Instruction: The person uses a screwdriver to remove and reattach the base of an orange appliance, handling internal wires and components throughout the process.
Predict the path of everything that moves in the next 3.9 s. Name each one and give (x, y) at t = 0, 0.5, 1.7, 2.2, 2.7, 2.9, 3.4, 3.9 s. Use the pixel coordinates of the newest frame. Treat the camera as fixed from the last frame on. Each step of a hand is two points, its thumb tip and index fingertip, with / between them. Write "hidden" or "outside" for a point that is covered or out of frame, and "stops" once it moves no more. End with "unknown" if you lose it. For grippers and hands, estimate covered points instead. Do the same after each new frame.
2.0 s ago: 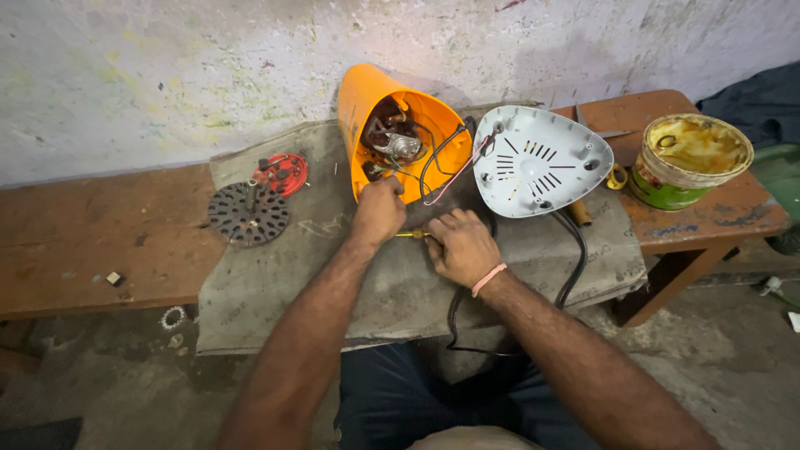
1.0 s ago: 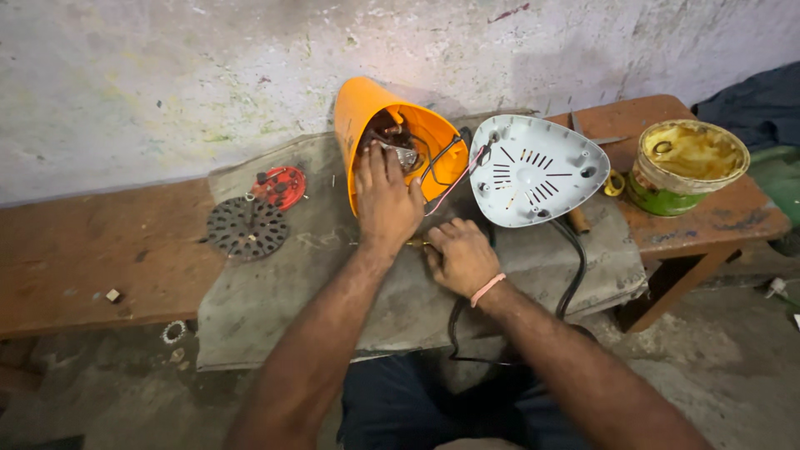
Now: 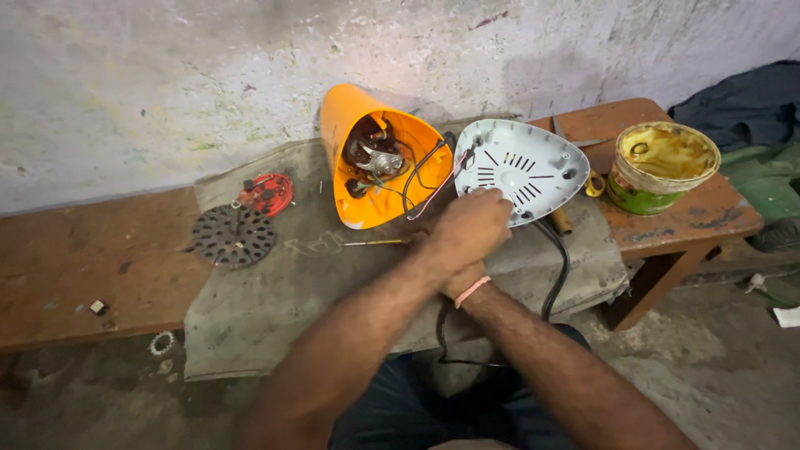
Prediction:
grey vented base cover: (519, 170) (521, 172) (451, 250) (464, 244) (463, 231) (456, 231) (441, 223) (425, 221)
yellow screwdriver: (381, 243) (381, 243) (381, 243) (381, 243) (371, 255) (320, 254) (290, 247) (278, 255)
left hand: (506, 232)/(501, 219) (511, 226)/(508, 220) (385, 285)/(373, 269) (376, 265)/(374, 235) (355, 253)/(360, 247) (292, 270)/(294, 269) (274, 263)/(272, 260) (373, 254)/(355, 229)
right hand: (418, 249)/(418, 240) (417, 249)/(419, 241) (474, 260)/(504, 213) (509, 250)/(510, 219) (497, 235)/(512, 198) (497, 226)/(504, 197) (483, 221)/(484, 195) (452, 217)/(458, 183)

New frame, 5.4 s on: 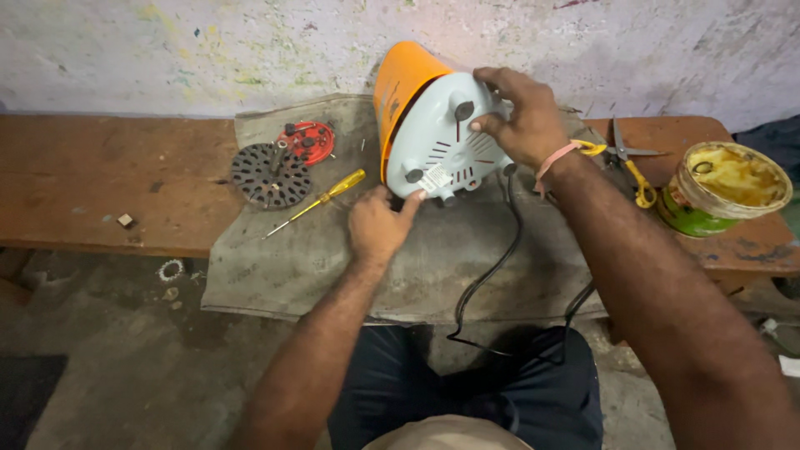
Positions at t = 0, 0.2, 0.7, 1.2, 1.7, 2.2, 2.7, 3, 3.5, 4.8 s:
orange appliance body: (412, 98) (412, 98) (412, 98) (412, 98) (409, 86) (409, 83) (415, 79) (413, 81) (411, 81) (461, 164)
grey vented base cover: (448, 140) (446, 141) (451, 137) (448, 136) (450, 137) (446, 136) (449, 134) (447, 137) (445, 135) (469, 72)
left hand: (423, 195)/(391, 200) (427, 198)/(390, 199) (422, 197)/(386, 192) (415, 195)/(382, 170) (413, 194)/(387, 177) (411, 193)/(385, 177) (412, 191)/(388, 175) (412, 194)/(387, 178) (414, 192)/(370, 156) (420, 94)/(413, 121)
right hand: (474, 127)/(479, 75) (472, 130)/(477, 81) (468, 152)/(513, 103) (482, 151)/(509, 113) (489, 155)/(510, 129) (475, 159)/(508, 123) (475, 155)/(507, 138) (472, 158)/(512, 122) (467, 160)/(516, 115) (522, 85)/(556, 53)

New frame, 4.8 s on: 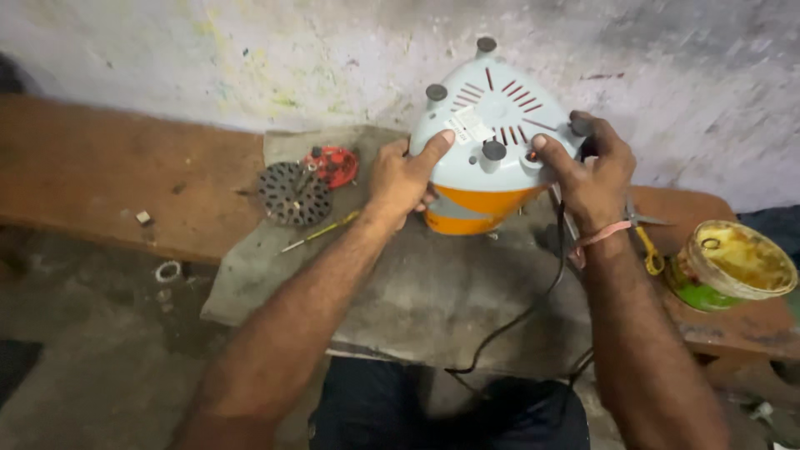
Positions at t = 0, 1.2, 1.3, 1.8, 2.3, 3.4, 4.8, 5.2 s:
orange appliance body: (478, 202) (473, 176) (467, 182) (458, 192) (465, 192) (457, 214) (460, 198) (460, 199)
grey vented base cover: (494, 122) (490, 92) (480, 101) (470, 113) (478, 112) (482, 138) (479, 118) (476, 117)
left hand: (450, 136)/(437, 158) (439, 74)/(433, 95) (431, 79)/(432, 100) (417, 94)/(416, 115) (424, 89)/(414, 111) (434, 137)/(400, 116) (422, 105)/(390, 105) (428, 113)/(432, 115)
right hand: (541, 140)/(572, 117) (535, 107)/(555, 94) (520, 118)/(547, 98) (546, 209)/(541, 204) (494, 236)/(495, 229) (491, 187)/(487, 175) (576, 259)/(581, 254) (576, 198)/(572, 185)

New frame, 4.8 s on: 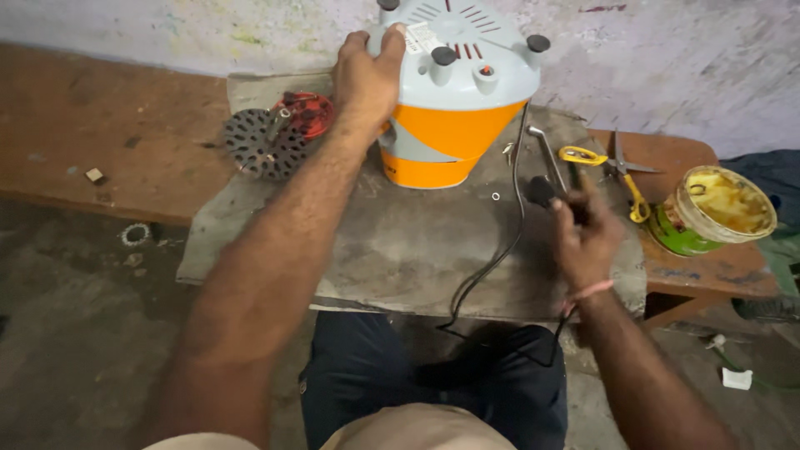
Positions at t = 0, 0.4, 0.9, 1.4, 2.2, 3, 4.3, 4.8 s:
orange appliance body: (440, 143) (440, 142) (459, 147) (473, 151) stops
grey vented base cover: (460, 53) (458, 50) (503, 58) stops
left hand: (398, 29)/(362, 32) (404, 36)/(410, 43) (452, 56)/(439, 50) (382, 33)/(400, 54) (327, 134)/(325, 134) (320, 127)/(324, 116) (340, 120)/(339, 121) (341, 117)/(341, 122)
right hand: (558, 202)/(563, 197) (561, 137)/(556, 124) (565, 94)/(550, 85) (575, 92)/(564, 84) (537, 212)/(547, 202) (531, 214)/(545, 201) stops

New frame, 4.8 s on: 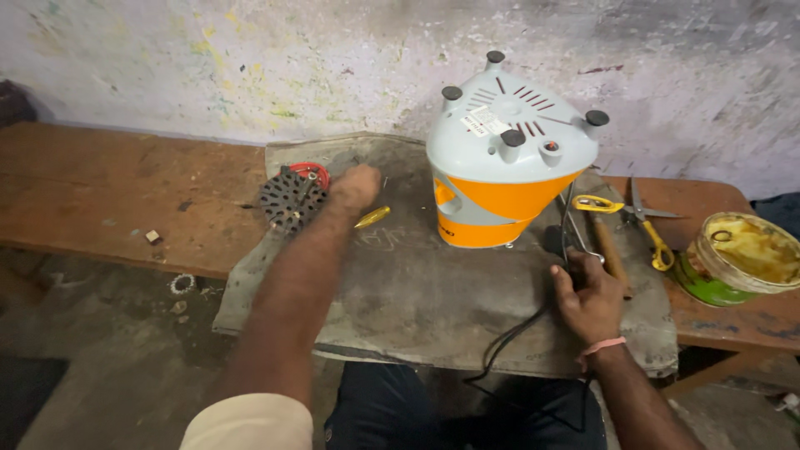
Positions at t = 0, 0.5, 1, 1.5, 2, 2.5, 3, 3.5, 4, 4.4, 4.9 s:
orange appliance body: (492, 210) (492, 210) (492, 210) (492, 210) (492, 210) (492, 210) (492, 210) (492, 210) (500, 203) (497, 206) (501, 235)
grey vented base cover: (510, 126) (510, 126) (510, 126) (510, 126) (510, 126) (510, 126) (510, 126) (510, 126) (519, 120) (514, 123) (521, 156)
yellow screwdriver: (368, 220) (368, 220) (368, 220) (368, 220) (368, 220) (354, 229) (387, 171) (534, 80) (691, 95) (631, 183) (623, 214)
left hand: (371, 181)/(371, 185) (407, 125)/(412, 114) (498, 143)/(503, 136) (501, 153)/(502, 142) (500, 154)/(500, 141) (368, 236)/(362, 220) (387, 186)/(379, 157) (506, 124)/(514, 100) (461, 93)/(405, 82) (468, 132)/(465, 151) (474, 193)/(455, 159)
right hand: (555, 269)/(569, 258) (557, 271)/(572, 260) (563, 271)/(578, 259) (563, 270)/(576, 259) (562, 270)/(576, 256) (564, 268)/(578, 255) (586, 252)/(598, 238) (544, 41)/(547, 38) (690, 12)/(679, 34) (593, 117)/(580, 148) (588, 189)/(579, 193)

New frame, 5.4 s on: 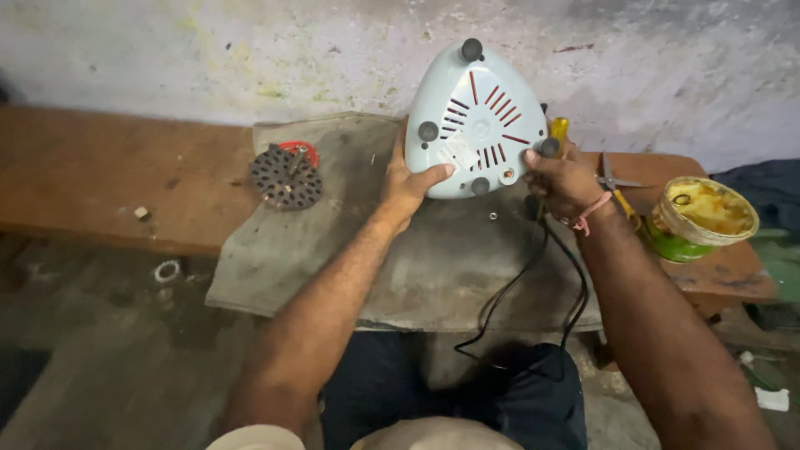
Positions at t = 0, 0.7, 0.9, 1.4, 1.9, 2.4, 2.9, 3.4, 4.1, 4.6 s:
orange appliance body: (481, 180) (478, 143) (476, 146) stops
yellow screwdriver: (556, 150) (576, 166) (531, 198) (512, 208) (498, 196) (504, 192) (487, 183) (499, 173) (497, 176) (501, 165)
left hand: (450, 171)/(417, 114) (460, 113)/(416, 66) (460, 115)/(415, 65) (459, 120)/(414, 71) stops
right hand: (526, 156)/(526, 129) (557, 153)/(568, 145) (503, 217)/(512, 195) (527, 223)/(574, 217) (510, 212)/(546, 211) (525, 205)/(548, 203) (500, 211)/(508, 175) (499, 197)/(519, 141) (497, 197)/(524, 146) (511, 190)/(532, 142)

